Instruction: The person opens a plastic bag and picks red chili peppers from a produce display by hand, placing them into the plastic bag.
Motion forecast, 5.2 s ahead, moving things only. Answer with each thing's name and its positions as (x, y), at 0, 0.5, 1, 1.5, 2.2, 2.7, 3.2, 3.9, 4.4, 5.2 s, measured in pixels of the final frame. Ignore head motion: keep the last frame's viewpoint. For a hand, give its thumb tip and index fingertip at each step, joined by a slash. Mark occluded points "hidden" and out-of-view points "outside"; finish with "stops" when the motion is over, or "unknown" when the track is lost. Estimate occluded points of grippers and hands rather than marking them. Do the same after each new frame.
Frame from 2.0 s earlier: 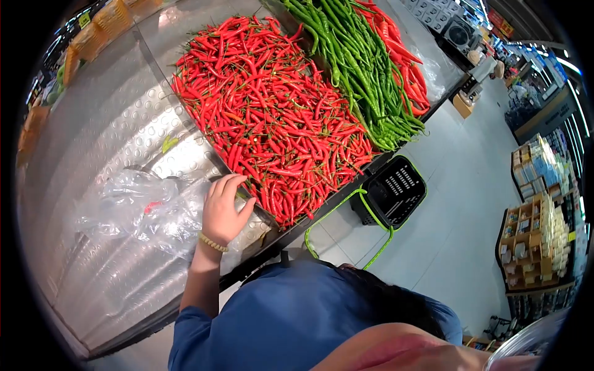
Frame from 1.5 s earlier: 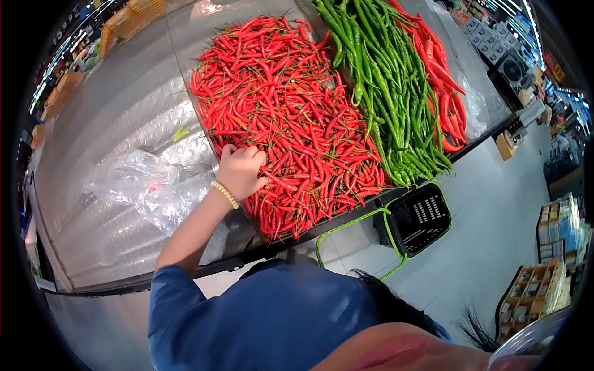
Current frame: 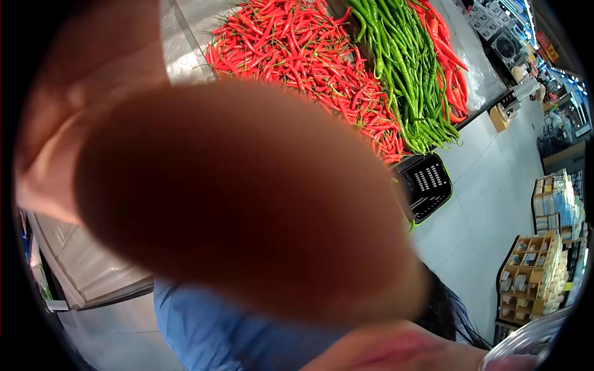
translucent plastic produce bag: (221, 192) (221, 192) (221, 192) (221, 192) (221, 192) (221, 192) (221, 192) (221, 192) (209, 201) (146, 184)
crumpled clear plastic bag: (125, 178) (125, 178) (125, 178) (125, 178) (125, 178) (125, 178) (125, 178) (125, 178) (125, 178) (122, 193)
left hand: (324, 325)/(419, 253) (366, 334)/(498, 227) (370, 311)/(463, 262) outside (278, 33)/(268, 30) (309, 12)/outside outside (276, 72)/(244, 37) (196, 204)/(182, 199) (114, 190)/(92, 214)
right hand: (418, 190)/(417, 183) (428, 223)/(427, 217) (438, 245)/(437, 240) (419, 222)/(418, 217) (378, 214)/(378, 212) (374, 223)/(374, 222) (375, 226)/(374, 226) (384, 226)/(381, 223) (377, 187)/(374, 185) (244, 239)/(242, 224)

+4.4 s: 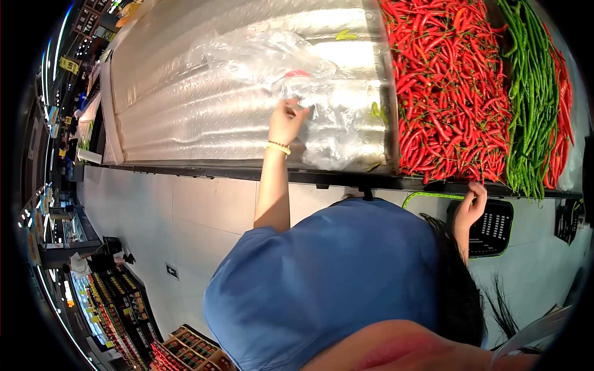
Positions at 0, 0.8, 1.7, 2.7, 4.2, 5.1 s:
translucent plastic produce bag: (320, 116) (265, 71) (319, 87) (319, 87) (323, 68) (405, 25)
crumpled clear plastic bag: (255, 58) (236, 66) (276, 94) stops
left hand: (308, 112)/(294, 101) (227, 62)/(187, 76) (474, 32)/(456, 10) outside (337, 36)/(319, 21) (408, 64)/(379, 62)
right hand: (472, 190)/(471, 186) (337, 165)/(341, 152) (462, 125)/(466, 111) (463, 126)/(464, 113) (474, 37)/(465, 20) (462, 22)/(451, 13)

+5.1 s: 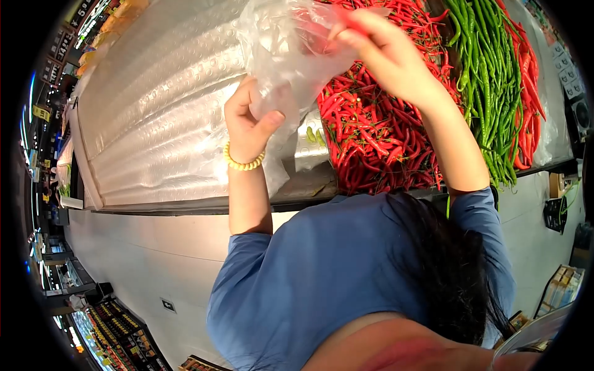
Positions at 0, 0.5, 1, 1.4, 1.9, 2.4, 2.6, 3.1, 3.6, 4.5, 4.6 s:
translucent plastic produce bag: (288, 60) (315, 125) (307, 156) (330, 177) (344, 172) (292, 171) (293, 167) (322, 160) (312, 156) stops
red chili pepper: (339, 23) (308, 81) (286, 129) (307, 139) (335, 151) (309, 156) (310, 151) (310, 157) (303, 158) stops
red chili pepper: hidden hidden hidden hidden hidden outside (302, 33) hidden hidden hidden hidden
left hand: (285, 111)/(265, 112) (317, 190)/(281, 173) (268, 241)/(267, 221) (271, 170)/(271, 162) (247, 131)/(235, 119) (243, 148)/(260, 151) (272, 135)/(269, 115) (266, 134)/(273, 106) (263, 152)/(268, 129) (271, 149)/(277, 129) (272, 150)/(277, 128)
right hand: (352, 33)/(339, 26) (309, 151)/(302, 155) (288, 126)/(275, 117) (330, 189)/(309, 158) (328, 22)/(336, 33) (319, 3)/outside (292, 57)/(285, 52) (308, 114)/(305, 108) outside (335, 1)/outside outside

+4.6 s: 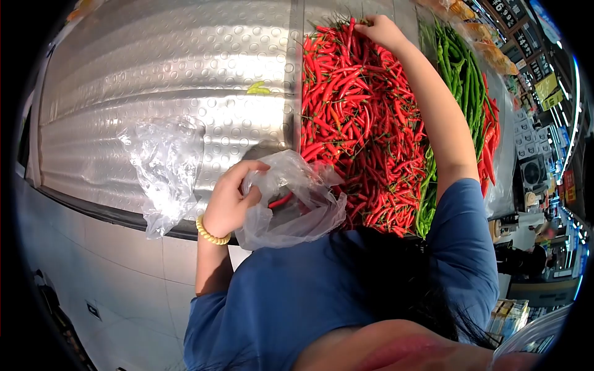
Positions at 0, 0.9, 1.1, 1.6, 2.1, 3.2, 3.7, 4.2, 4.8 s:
small bunch of red chili peppers: (354, 25) (363, 9) (372, 11) (282, 190) hidden hidden hidden hidden hidden
red chili pepper: hidden hidden hidden hidden (338, 36) (364, 31) (281, 196) hidden hidden
left hand: (252, 190)/(262, 169) (255, 189)/(267, 169) (259, 182)/(269, 161) (268, 159)/(278, 123) (255, 171)/(261, 137) (260, 172)/(268, 138) (256, 168)/(262, 129) (247, 172)/(250, 136) (257, 172)/(263, 135)
right hand: (353, 31)/(359, 29) (369, 1)/(366, 8) (387, 4)/(387, 1) (278, 199)/(277, 189) (342, 51)/(353, 54) (360, 27)/(366, 33) (283, 198)/(274, 180) (365, 29)/(367, 25) (392, 34)/(394, 38)

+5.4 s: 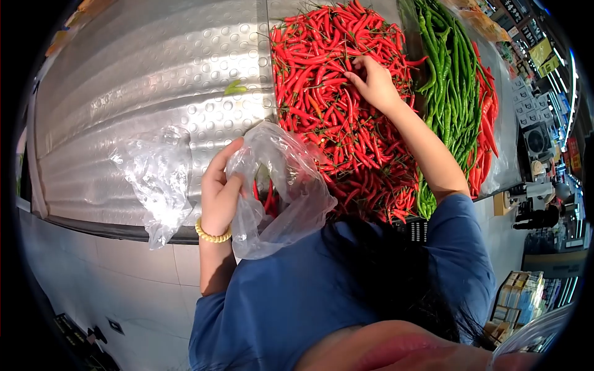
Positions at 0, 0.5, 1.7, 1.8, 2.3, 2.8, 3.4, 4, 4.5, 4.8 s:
red chili pepper: hidden hidden hidden hidden (323, 31) (343, 1) (287, 184) hidden hidden hidden
right hand: (348, 74)/(355, 68) (341, 14)/(345, 11) (314, 20)/(325, 31) (306, 25)/(315, 25) (317, 36)/(329, 35) (330, 1)/(340, 1) (258, 181)/(262, 176) (320, 48)/(325, 40) (321, 68)/(313, 56) (310, 71)/(310, 60)

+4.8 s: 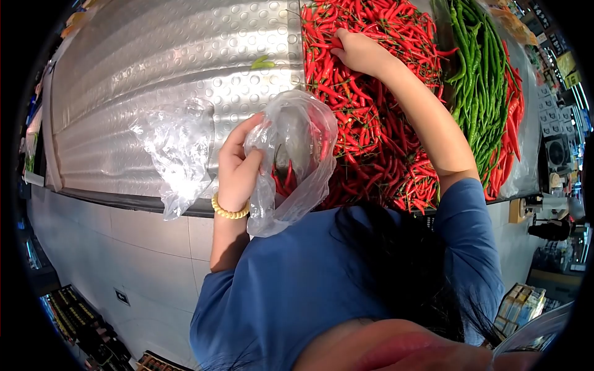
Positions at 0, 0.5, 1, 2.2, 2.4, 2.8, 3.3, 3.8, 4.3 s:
red chili pepper: hidden hidden hidden (315, 27) (328, 21) (358, 11) (296, 160) (298, 178) (291, 178)
left hand: (258, 153)/(260, 116) (259, 155)/(262, 118) (254, 157)/(257, 121) (257, 155)/(262, 123) (257, 157)/(261, 123) (260, 153)/(265, 121) (252, 148)/(253, 115) (251, 152)/(251, 119) (245, 156)/(244, 124)
right hand: (340, 50)/(341, 40) (336, 55)/(336, 47) (318, 30)/(327, 28) (315, 36)/(321, 24) (322, 27)/(328, 19) (347, 4)/outside (296, 169)/(269, 146) (329, 66)/(324, 61) (388, 50)/(385, 34)

